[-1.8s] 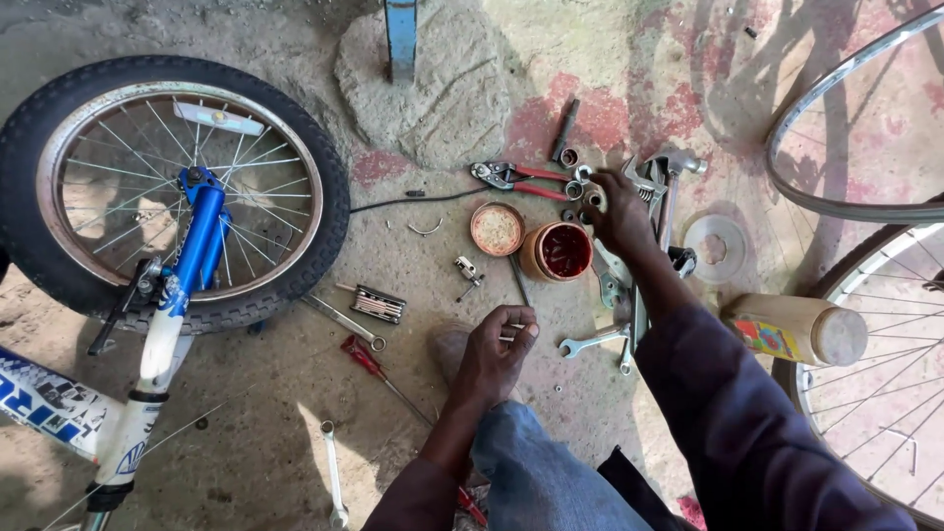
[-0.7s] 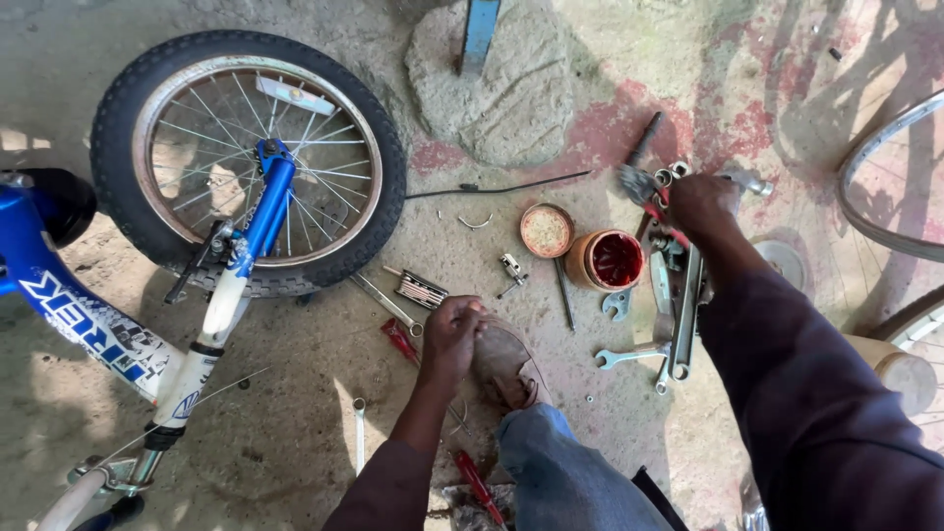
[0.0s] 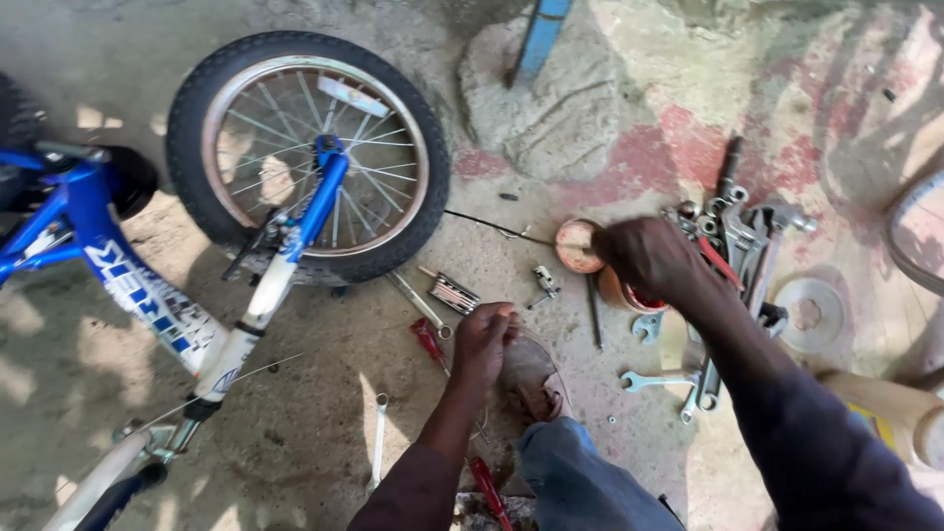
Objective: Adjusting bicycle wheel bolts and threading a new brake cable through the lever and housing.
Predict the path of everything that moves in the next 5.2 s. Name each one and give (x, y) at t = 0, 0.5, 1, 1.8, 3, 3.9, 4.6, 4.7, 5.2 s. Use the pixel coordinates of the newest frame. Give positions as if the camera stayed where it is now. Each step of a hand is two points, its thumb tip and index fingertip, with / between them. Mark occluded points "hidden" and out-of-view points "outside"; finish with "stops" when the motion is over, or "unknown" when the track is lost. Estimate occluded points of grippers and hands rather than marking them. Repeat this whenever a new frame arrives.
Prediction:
black brake cable housing: (509, 232) (520, 295) (505, 282) (433, 304) hidden (417, 442) (415, 442) (425, 437) (394, 325)
large silver combination wrench: (420, 304) (420, 304) (420, 304) (420, 304) (420, 304) (425, 312) (555, 260) (544, 267) (525, 280)
dark red-handled screwdriver: (437, 355) (437, 355) (437, 355) (437, 355) (437, 355) (416, 358) (570, 253) (568, 252) (572, 236)
left hand: (505, 309)/(512, 308) (458, 262)/(507, 259) (446, 274)/(487, 260) (351, 307)/(376, 295) (429, 350)/(434, 360) (409, 350)/(413, 355) (391, 341)/(408, 338) (396, 340)/(413, 334) (342, 299)/(351, 276)
right hand: (598, 250)/(614, 253) (607, 329)/(608, 339) (562, 266)/(547, 282) (447, 310)/(449, 312) (475, 301)/(482, 279) (445, 339)/(463, 335) (565, 297)/(585, 302) (566, 305)/(601, 298) (425, 340)/(424, 369)

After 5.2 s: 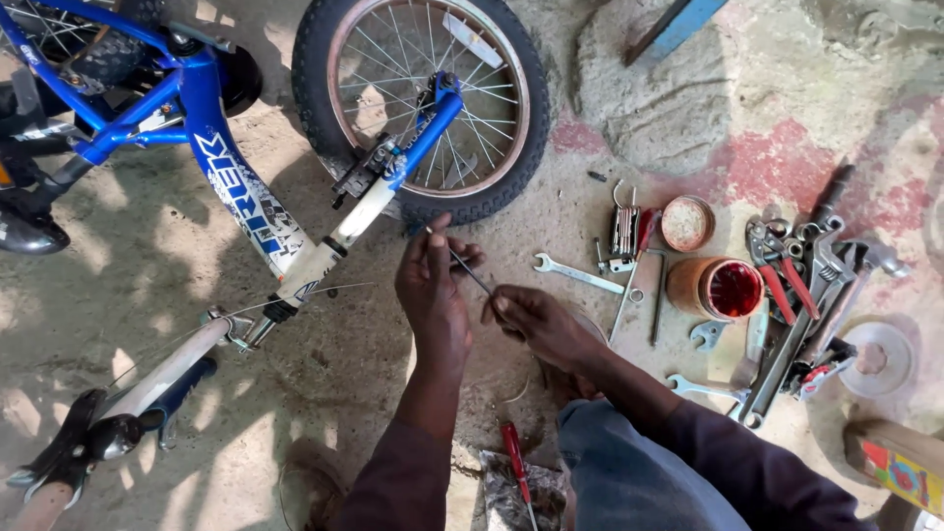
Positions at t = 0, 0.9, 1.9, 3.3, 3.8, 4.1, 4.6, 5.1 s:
black brake cable housing: (472, 274) (332, 186) outside outside outside outside outside outside
left hand: (435, 234)/(445, 215) (379, 193)/(398, 162) outside outside outside outside outside outside
right hand: (498, 297)/(491, 325) (523, 205)/(523, 232) outside (94, 374)/(70, 357) (102, 303)/(129, 308) outside/(54, 285) outside outside

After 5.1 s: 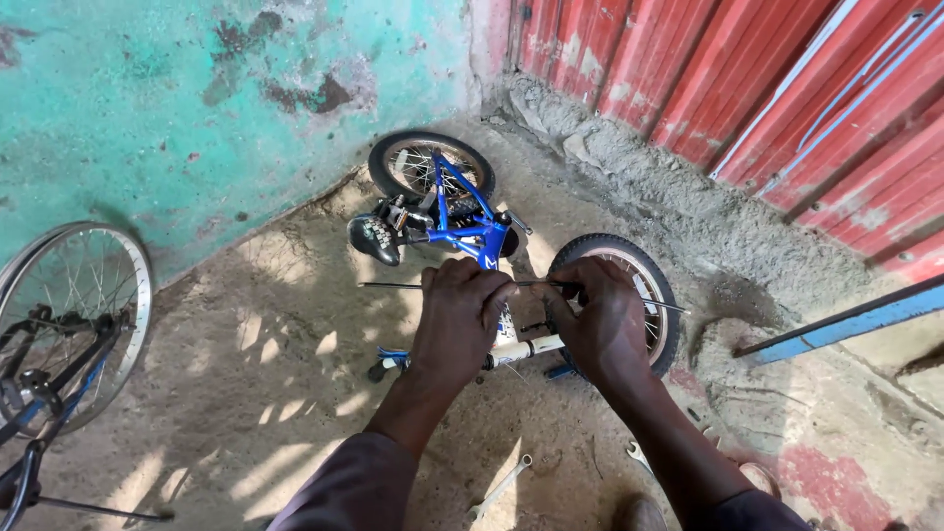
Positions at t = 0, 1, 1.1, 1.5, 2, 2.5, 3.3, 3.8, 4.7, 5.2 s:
black brake cable housing: (524, 283) (532, 277) (534, 273) (519, 229) (487, 277) (529, 308) (530, 292) (545, 278) (542, 308) (538, 287)
left hand: (519, 285)/(513, 288) (472, 290)/(460, 257) (468, 279)/(457, 270) (417, 269)/(421, 275) (486, 321)/(486, 337) (507, 296)/(482, 301) (515, 294)/(500, 305) (488, 282)/(481, 285) (534, 309)/(540, 310) (497, 289)/(493, 301)
right hand: (538, 285)/(555, 282) (571, 287)/(566, 280) (578, 282)/(574, 273) (601, 281)/(588, 276) (548, 336)/(537, 336) (568, 312)/(549, 311) (537, 296)/(577, 317) (575, 284)/(596, 299) (559, 312)/(556, 316) (569, 292)/(582, 307)

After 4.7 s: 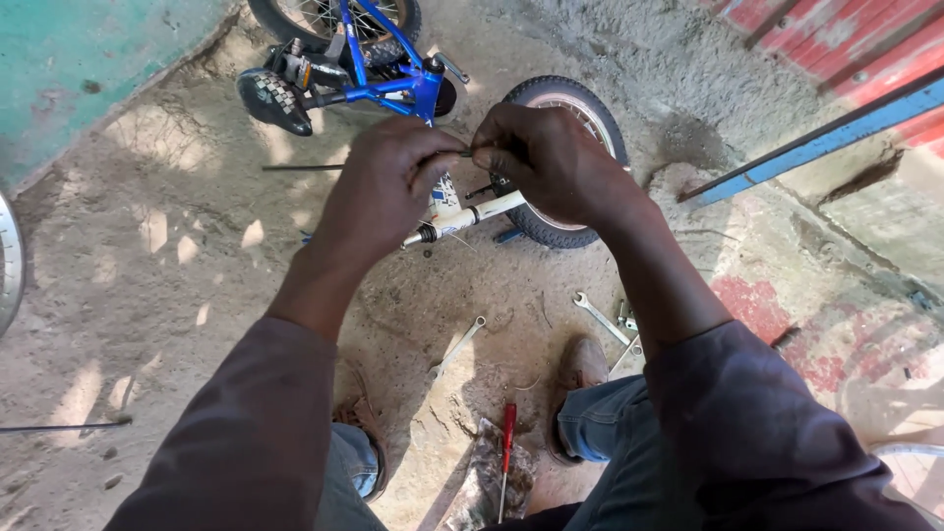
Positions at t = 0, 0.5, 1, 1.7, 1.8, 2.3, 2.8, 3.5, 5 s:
black brake cable housing: (465, 152) (457, 123) (477, 103) (327, 212) (325, 197) hidden hidden hidden hidden
small silver combination wrench: (459, 347) (459, 347) (459, 347) (459, 347) (459, 347) (459, 347) (459, 347) (487, 391) hidden
left hand: (453, 153)/(461, 154) (404, 132)/(404, 150) (416, 136)/(419, 131) (438, 161)/(431, 155) (423, 156)/(419, 160) (443, 211)/(433, 210) (455, 223)/(449, 238) (440, 241)/(428, 246) unknown
right hand: (485, 155)/(484, 161) (496, 125)/(515, 145) (541, 109)/(554, 120) (503, 170)/(508, 166) (507, 179)/(509, 174) (505, 212)/(493, 210) (531, 261)/(541, 274) (483, 371)/(485, 359) (476, 438)/(490, 425)

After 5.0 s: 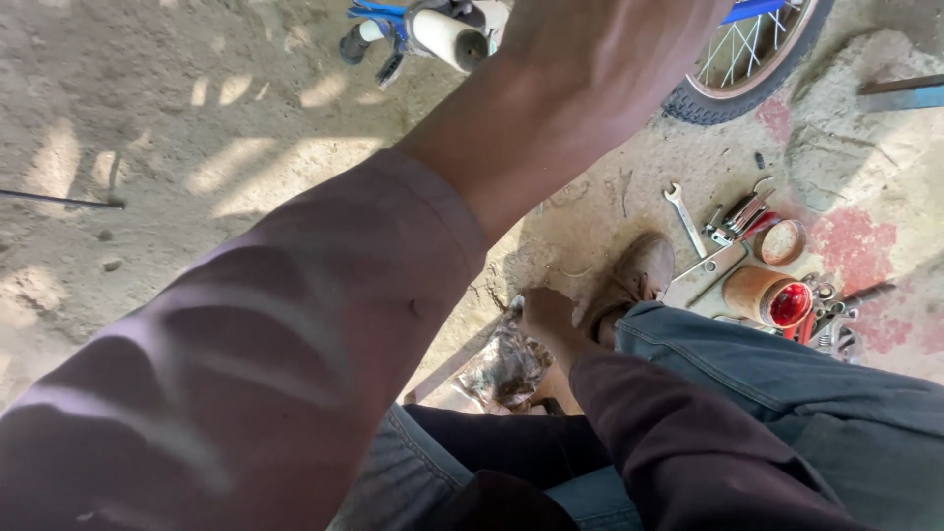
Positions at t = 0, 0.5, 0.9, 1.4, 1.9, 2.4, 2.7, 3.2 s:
bright red-handled screwdriver: hidden (566, 170) (591, 175) stops
right hand: (514, 318)/(531, 311) (576, 183)/(573, 185) (594, 170)/(592, 168) outside outside outside outside outside

